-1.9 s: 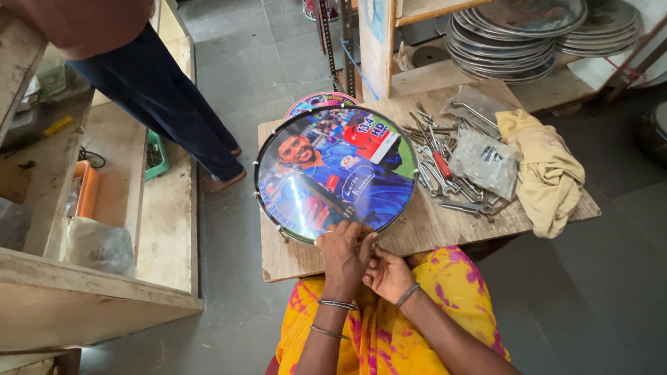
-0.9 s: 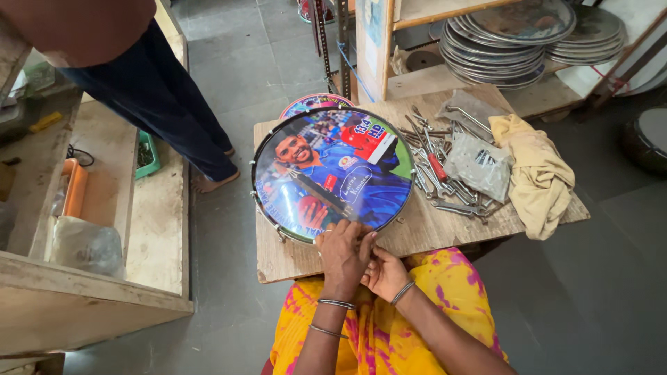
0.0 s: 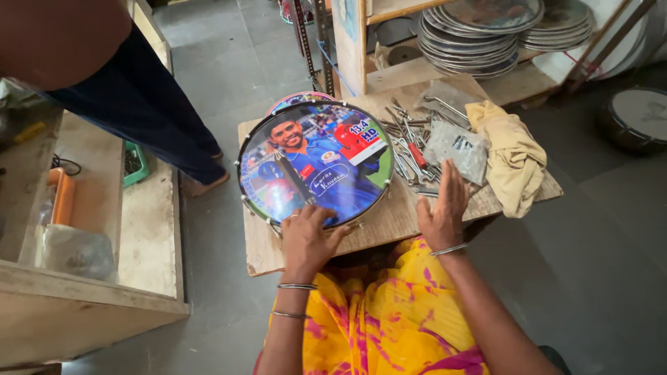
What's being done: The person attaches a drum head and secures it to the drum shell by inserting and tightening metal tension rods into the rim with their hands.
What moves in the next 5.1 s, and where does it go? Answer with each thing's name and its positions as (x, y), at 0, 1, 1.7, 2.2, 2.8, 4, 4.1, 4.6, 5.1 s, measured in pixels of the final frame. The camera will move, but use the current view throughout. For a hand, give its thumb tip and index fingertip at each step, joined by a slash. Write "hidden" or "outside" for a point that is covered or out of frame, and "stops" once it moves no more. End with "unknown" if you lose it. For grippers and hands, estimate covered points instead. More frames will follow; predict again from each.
hooked metal tension rod: hidden hidden (404, 203) (387, 220) (374, 220) (365, 225) (361, 225) (356, 230) (354, 227)
left hand: (345, 231)/(332, 218) (339, 239)/(341, 213) (336, 218)/(334, 191) (349, 233)/(354, 208) (341, 230)/(345, 213) (362, 231)/(359, 217) (361, 228)/(359, 220) (364, 224)/(363, 213) (361, 224)/(358, 213)
right hand: (423, 198)/(448, 163) (402, 177)/(399, 178) (403, 210)/(400, 208) (382, 228)/(381, 227) (373, 226)/(372, 225) (364, 236)/(362, 232) (363, 235)/(364, 233) (361, 245)/(365, 233) (360, 230)/(365, 228)

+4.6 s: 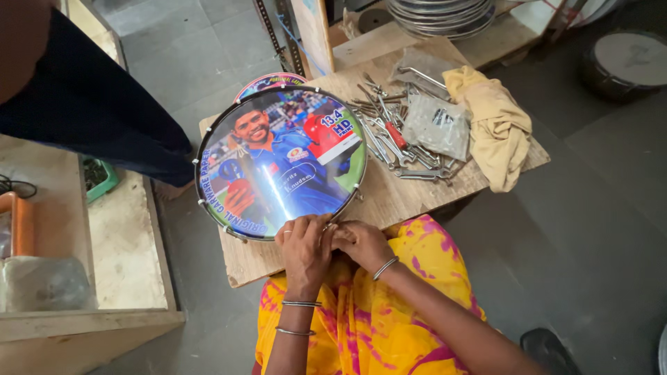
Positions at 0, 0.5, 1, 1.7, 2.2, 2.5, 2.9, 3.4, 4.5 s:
drum with printed cricketer head: (281, 162) (278, 161) (285, 169) (288, 171) (285, 171) (271, 184) (255, 194) (256, 195) (258, 184)
left hand: (331, 225)/(328, 214) (328, 225)/(323, 214) (328, 227)/(322, 222) (330, 234)/(322, 230) (320, 236)/(318, 231) (322, 240)/(315, 237) (314, 243)/(308, 241) (316, 249)/(307, 244) (316, 234)/(310, 230)
right hand: (336, 242)/(338, 228) (332, 227)/(337, 224) (333, 230)/(337, 226) (363, 170)/(359, 170) (359, 181)/(353, 178) (351, 186)/(338, 192) (332, 189)/(326, 185) (382, 158)/(380, 155) (378, 167)/(374, 164)

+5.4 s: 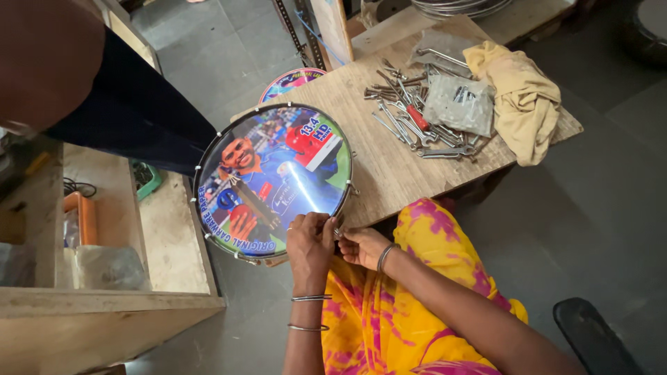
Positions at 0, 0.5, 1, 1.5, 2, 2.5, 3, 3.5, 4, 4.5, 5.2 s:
drum with printed cricketer head: (274, 182) (268, 181) (266, 178) (269, 177) (267, 177) (269, 177) (275, 176) (312, 199) (328, 183) (324, 185) (312, 186)
left hand: (332, 219)/(325, 218) (330, 216)/(324, 217) (328, 215)/(322, 215) (331, 214)/(326, 212) (331, 215)/(325, 213) (330, 217)/(327, 214) (332, 229)/(328, 223) (333, 284)/(332, 278) (338, 268)/(331, 264) (343, 268)/(337, 262) (359, 254)/(356, 247)
right hand: (347, 229)/(344, 235) (347, 229)/(343, 234) (346, 228)/(341, 236) (344, 226)/(342, 239) (348, 227)/(342, 235) (345, 223)/(346, 242) (346, 237)/(341, 243) (355, 278)/(351, 282) (362, 265)/(357, 272) (368, 257)/(359, 262) (344, 246)/(332, 250)

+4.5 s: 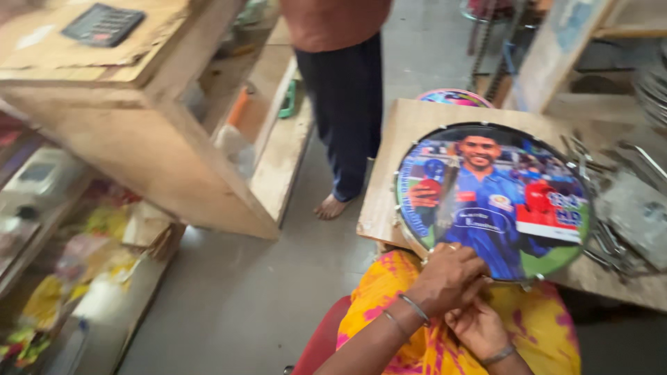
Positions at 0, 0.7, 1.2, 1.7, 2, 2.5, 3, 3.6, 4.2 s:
drum with printed cricketer head: (493, 203) (474, 197) (479, 200) (483, 196) (484, 200) (453, 190) (461, 187) (501, 202) (499, 205)
left hand: (488, 283)/(484, 275) (493, 282)/(492, 274) (495, 283)/(492, 275) (498, 278)/(494, 272) (499, 282)/(495, 273) (475, 251)/(485, 238) (482, 265)/(483, 259) (510, 284)/(504, 277) (507, 285)/(505, 280)
right hand: (476, 291)/(464, 289) (457, 266)/(443, 261) (464, 267)/(449, 262) (470, 267)/(454, 262) (470, 267)/(453, 262) unknown

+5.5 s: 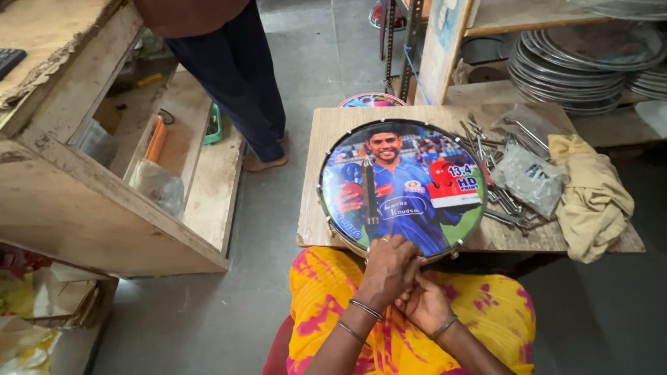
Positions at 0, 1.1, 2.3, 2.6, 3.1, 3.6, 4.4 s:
left hand: (420, 260)/(419, 256) (425, 259)/(421, 253) (436, 276)/(436, 243) (447, 287)/(433, 242) (447, 288)/(432, 241) (446, 286)/(433, 241) (418, 274)/(415, 243)
right hand: (418, 272)/(409, 275) (416, 276)/(406, 278) (406, 298)/(400, 274) (407, 298)/(404, 282) (406, 295)/(403, 278) (412, 294)/(409, 275) (441, 271)/(434, 268)

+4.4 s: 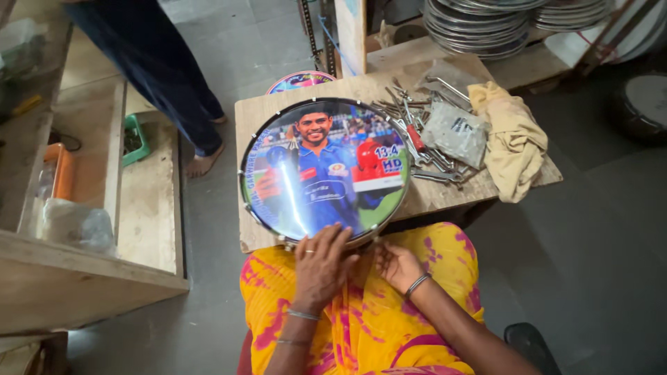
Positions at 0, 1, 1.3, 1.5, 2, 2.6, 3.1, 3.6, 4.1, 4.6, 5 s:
drum with printed cricketer head: (325, 173) (318, 156) (322, 156) (322, 155) (314, 152) (306, 155) (305, 155) (304, 154) (302, 151) (303, 156) (308, 157)
hooked metal tension rod: hidden hidden hidden hidden hidden hidden hidden hidden (396, 177) (401, 195) (382, 224)
left hand: (355, 257)/(345, 227) (334, 225)/(329, 199) (335, 228)/(331, 201) (329, 228)/(326, 200) (308, 227)/(303, 197) (300, 230)/(299, 206) (303, 229)/(303, 205) (306, 226)/(304, 201) (312, 220)/(309, 194) (318, 219)/(324, 195) (314, 221)/(324, 201)
right hand: (387, 242)/(380, 241) (458, 184)/(458, 182) (431, 186)/(432, 181) (433, 186)/(437, 178) (440, 185)/(445, 178) (400, 164)/(397, 159) (402, 165)/(399, 164) (403, 171)/(399, 169) (403, 174)/(400, 169) (412, 186)/(412, 187) (389, 205)/(388, 201)

